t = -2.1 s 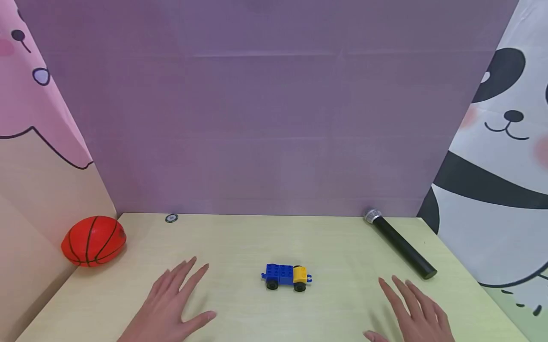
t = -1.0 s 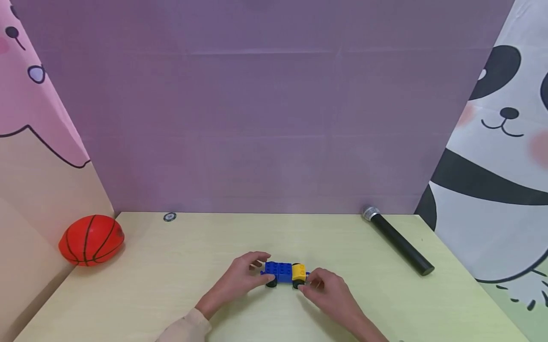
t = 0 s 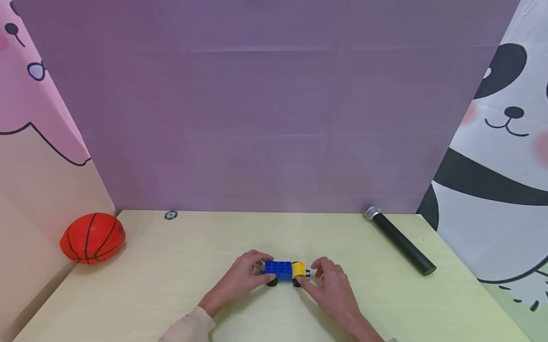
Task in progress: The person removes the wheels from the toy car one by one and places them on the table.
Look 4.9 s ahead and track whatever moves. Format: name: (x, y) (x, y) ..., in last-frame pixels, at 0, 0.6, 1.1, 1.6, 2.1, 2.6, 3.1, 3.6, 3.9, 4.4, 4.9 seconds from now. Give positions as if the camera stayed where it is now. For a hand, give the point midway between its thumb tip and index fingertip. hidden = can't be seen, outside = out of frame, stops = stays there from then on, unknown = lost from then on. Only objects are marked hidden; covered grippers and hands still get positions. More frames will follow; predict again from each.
blue and yellow toy car: (285, 271) (284, 271) (285, 269) (285, 273) (278, 296) (282, 282) (283, 285) (285, 282) (285, 284) stops
black toy wheel: (297, 283) (296, 284) (298, 283) (303, 286) (298, 301) (301, 274) (301, 264) stops
black toy wheel: (272, 282) (269, 282) (269, 280) (270, 290) (268, 319) (281, 304) (291, 303) (292, 299) (294, 301) (300, 304) (299, 306)
left hand: (285, 264) (282, 263) (281, 261) (283, 262) (295, 281) (295, 274) (293, 273) (295, 269) (295, 270) (300, 267) (296, 264)
right hand: (313, 272) (307, 267) (309, 265) (313, 267) (304, 279) (308, 266) (306, 260) stops

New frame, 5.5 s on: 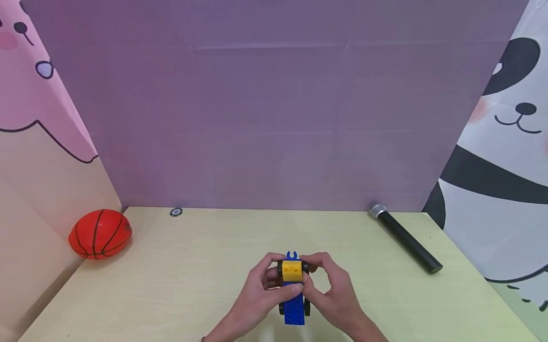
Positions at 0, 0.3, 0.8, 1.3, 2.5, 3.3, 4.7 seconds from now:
black toy wheel: (306, 267) (303, 266) (303, 265) (306, 266) (307, 274) (313, 277) (306, 264)

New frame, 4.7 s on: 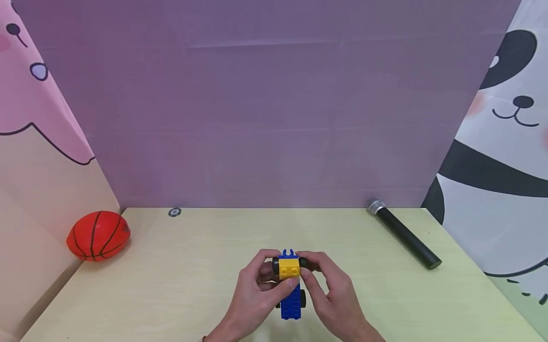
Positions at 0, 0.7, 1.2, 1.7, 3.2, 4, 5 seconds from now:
blue and yellow toy car: (290, 287) (287, 283) (280, 281) (283, 287) (283, 285) (284, 271) (285, 271)
black toy wheel: (304, 262) (316, 263) (322, 257) (323, 264) stops
black toy wheel: (303, 298) (301, 294) (293, 293) (295, 301) (296, 301) (298, 285) (300, 285)
left hand: (301, 263) (298, 260) (289, 256) (294, 262) (293, 258) (296, 261) (301, 268)
right hand: (306, 259) (314, 257) (324, 252) (328, 263) (313, 280) (303, 280) (306, 283)

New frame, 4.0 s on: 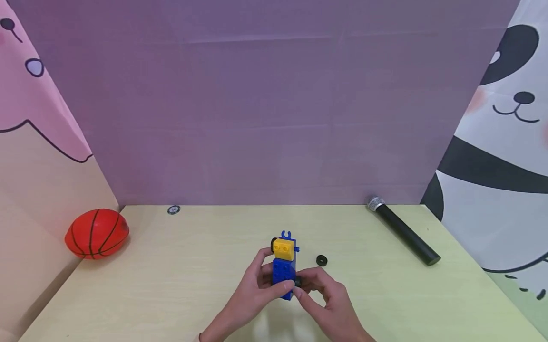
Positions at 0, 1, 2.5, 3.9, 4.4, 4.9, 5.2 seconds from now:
left hand: (295, 258) (300, 265) (303, 267) (301, 261) (302, 261) (308, 268) (307, 268)
right hand: (303, 277) (306, 280) (304, 276) (304, 272) (307, 273) stops

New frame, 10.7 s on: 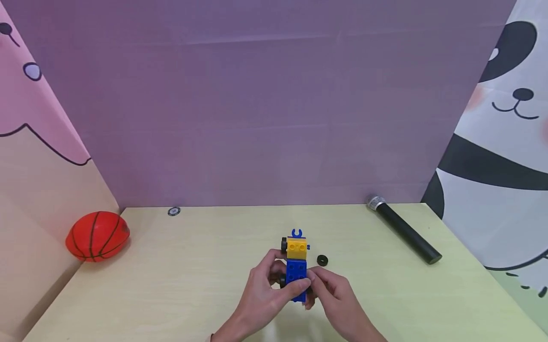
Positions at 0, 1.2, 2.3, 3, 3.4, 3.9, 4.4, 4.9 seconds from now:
blue and yellow toy car: (296, 269) (272, 252) (276, 255) (278, 251) (289, 258) (300, 278) (297, 292) (294, 286)
left hand: (310, 264) (286, 249) (290, 251) (292, 246) (301, 249) (298, 252) (312, 275) (306, 267)
right hand: (311, 271) (347, 251) (342, 256) (338, 247) (305, 268) (319, 263) (313, 258) (312, 259)

